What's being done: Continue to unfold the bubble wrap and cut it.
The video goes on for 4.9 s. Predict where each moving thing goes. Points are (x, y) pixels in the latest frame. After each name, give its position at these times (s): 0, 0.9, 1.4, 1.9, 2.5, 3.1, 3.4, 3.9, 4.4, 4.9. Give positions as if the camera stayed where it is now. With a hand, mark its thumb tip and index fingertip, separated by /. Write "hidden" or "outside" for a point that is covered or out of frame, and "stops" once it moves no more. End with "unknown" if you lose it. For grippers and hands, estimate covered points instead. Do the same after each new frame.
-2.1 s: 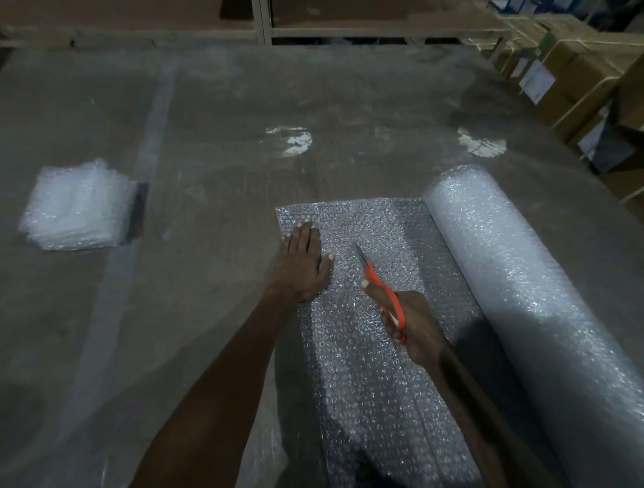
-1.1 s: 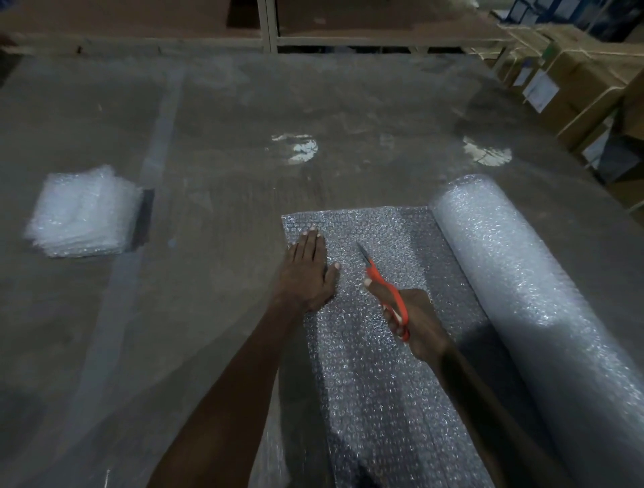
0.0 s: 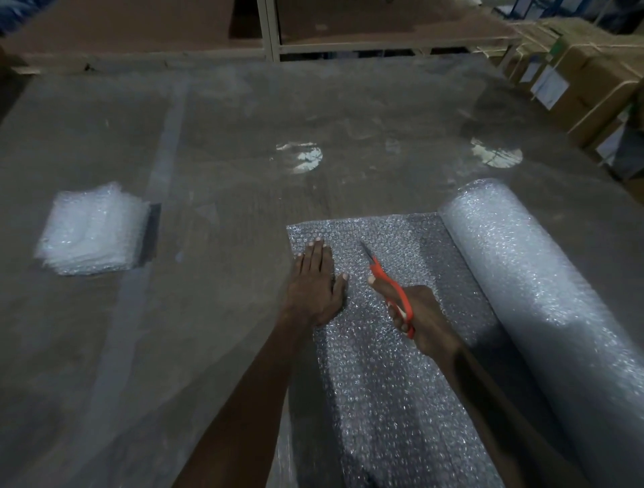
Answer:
orange-handled scissors: (382, 277) (378, 265) (375, 258) (371, 253) (370, 251) (370, 251) (371, 254) (371, 251) (367, 244) (368, 247)
right hand: (369, 282)/(381, 304) (362, 270)/(379, 294) (359, 262)/(372, 284) (357, 256)/(369, 278) (356, 254)/(363, 275) (356, 253)/(364, 277) (357, 254)/(366, 279) (356, 251)/(367, 278) (352, 243)/(360, 268) (353, 251)/(364, 271)

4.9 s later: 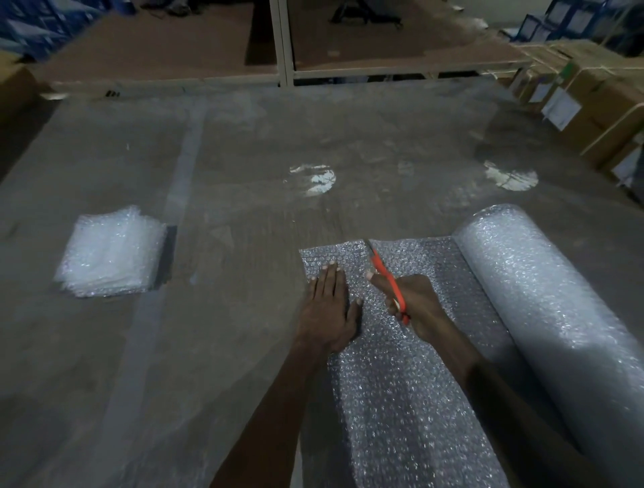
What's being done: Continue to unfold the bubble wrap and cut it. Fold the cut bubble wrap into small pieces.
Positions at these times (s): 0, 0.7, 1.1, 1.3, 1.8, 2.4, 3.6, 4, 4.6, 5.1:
orange-handled scissors: (383, 272) (423, 307) (421, 307) (426, 313) (429, 318) stops
bubble wrap strip: (373, 378) (382, 405) (377, 397) (356, 400) (291, 392) (268, 391) (246, 426) (251, 386) (260, 329) (271, 305)
left hand: (357, 296)/(338, 267) (386, 392)/(360, 342) (375, 403)/(349, 357) (359, 407)/(333, 360) (279, 407)/(271, 356) (221, 479)/(223, 415) outside (194, 432)/(206, 425) (221, 303)/(221, 300) (240, 256)/(236, 258)
right hand: (369, 278)/(380, 298) (431, 334)/(442, 341) (434, 357)/(446, 349) (420, 378)/(422, 367) (291, 422)/(298, 378) (253, 438)/(274, 381) outside (282, 402)/(284, 403) (284, 293)/(286, 290) (292, 251)/(300, 252)

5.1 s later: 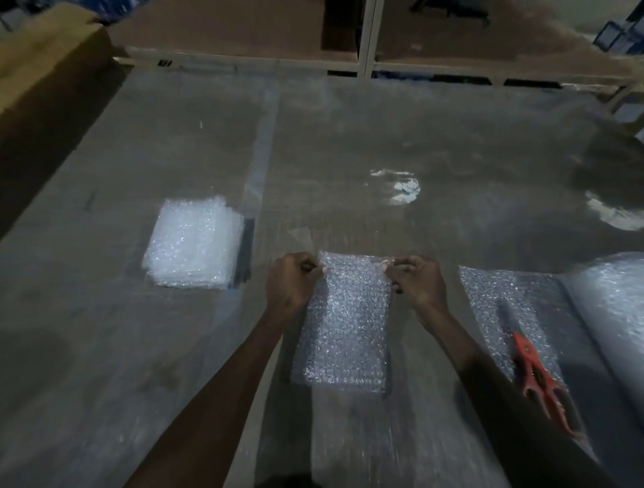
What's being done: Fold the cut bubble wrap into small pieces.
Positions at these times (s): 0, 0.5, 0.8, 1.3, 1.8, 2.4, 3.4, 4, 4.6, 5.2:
bubble wrap strip: (347, 320) (348, 318) (347, 320) (346, 329) (340, 336) (346, 361) (358, 326) (359, 338) (373, 342) (318, 353)
left hand: (327, 266)/(321, 267) (322, 320)/(328, 313) (319, 345)/(322, 313) (310, 367)/(309, 334) (307, 404)/(316, 377) (320, 374)/(319, 371) (324, 317)/(326, 307) (335, 351)/(328, 347) (360, 351)/(346, 319) (287, 349)/(276, 347)
right hand: (381, 268)/(389, 270) (358, 327)/(360, 307) (339, 358)/(354, 327) (357, 380)/(367, 341) (368, 400)/(365, 395) (386, 381)/(396, 359) (381, 299)/(388, 291) (373, 329)/(383, 337) (387, 343)/(382, 322) (339, 352)/(343, 339)

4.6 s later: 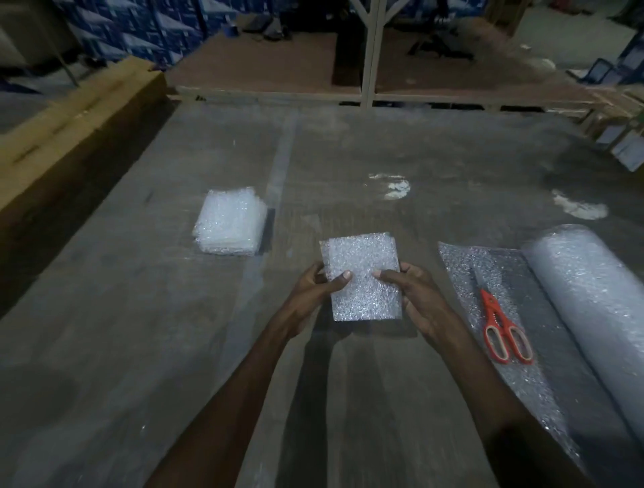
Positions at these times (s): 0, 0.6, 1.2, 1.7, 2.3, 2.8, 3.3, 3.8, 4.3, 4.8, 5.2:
bubble wrap strip: (362, 277) (321, 279) (218, 208) (222, 211) (225, 216) (229, 219) (230, 222) (228, 220) (220, 211) (213, 202) (207, 207)
stack of folded bubble wrap: (230, 222) (230, 222) (230, 222) (230, 222) (230, 222) (227, 224) (229, 226) (227, 218) (235, 206) (213, 207) (208, 212)
left hand: (351, 275)/(344, 264) (300, 272)/(292, 272) (198, 204)/(197, 204) (206, 202)/(202, 204) (213, 215)/(210, 187) (211, 214)/(211, 199) (220, 223)/(214, 225) (211, 227)/(213, 208) (221, 228)/(216, 204) (199, 200)/(199, 213) (193, 199)/(182, 186)
right hand: (372, 276)/(370, 266) (337, 279)/(340, 272) (239, 208)/(244, 206) (241, 205)/(246, 205) (243, 216)/(241, 201) (231, 218)/(259, 209) (234, 229)/(239, 220) (227, 231)/(241, 216) (234, 234)/(249, 215) (222, 206)/(230, 211) (218, 192)/(241, 196)

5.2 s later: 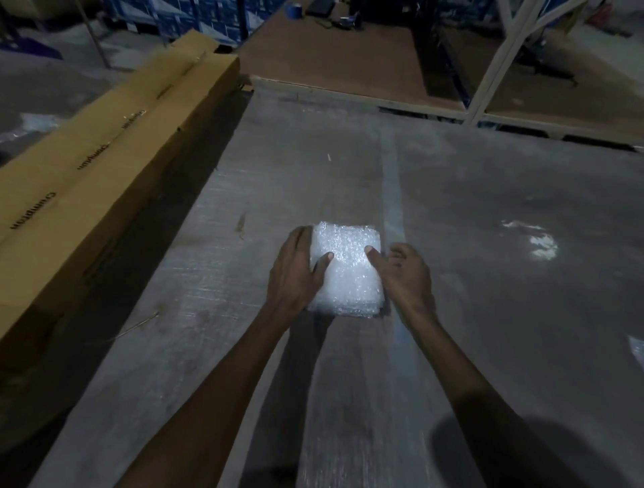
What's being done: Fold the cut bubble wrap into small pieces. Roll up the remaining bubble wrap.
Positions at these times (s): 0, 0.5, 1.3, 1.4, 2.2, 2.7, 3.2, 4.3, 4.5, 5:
orange-handled scissors: outside outside outside outside outside (629, 420) (576, 446) (605, 477) stops
left hand: (330, 251)/(309, 228) (330, 267)/(329, 241) (380, 314)/(372, 276) (416, 354)/(404, 313) outside/(639, 462) outside/(573, 428) outside/(530, 465) outside outside outside
right hand: (366, 248)/(384, 250) (350, 273)/(359, 245) (423, 326)/(431, 292) (457, 365)/(465, 330) outside outside outside outside outside outside

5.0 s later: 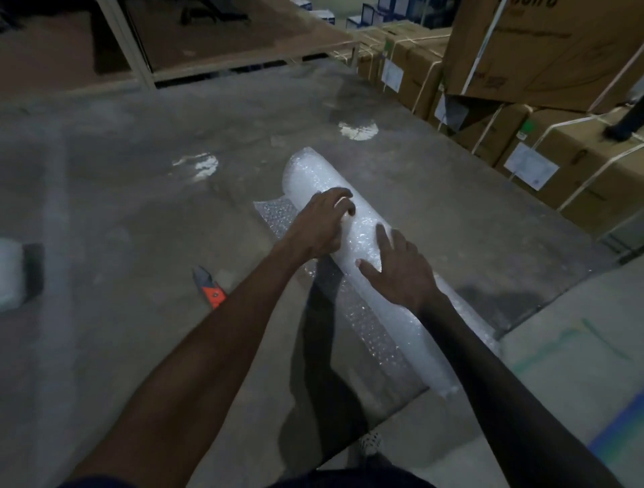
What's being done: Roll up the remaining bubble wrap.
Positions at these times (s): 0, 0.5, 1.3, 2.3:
bubble wrap roll: (370, 256) (355, 263) (305, 228) (254, 189)
left hand: (330, 235)/(348, 214) (306, 266)/(324, 219) (251, 235)/(245, 189) (215, 200)/(190, 148)
right hand: (359, 259)/(380, 225) (333, 284)/(368, 244) (314, 239)/(300, 194) (254, 177)/(238, 128)

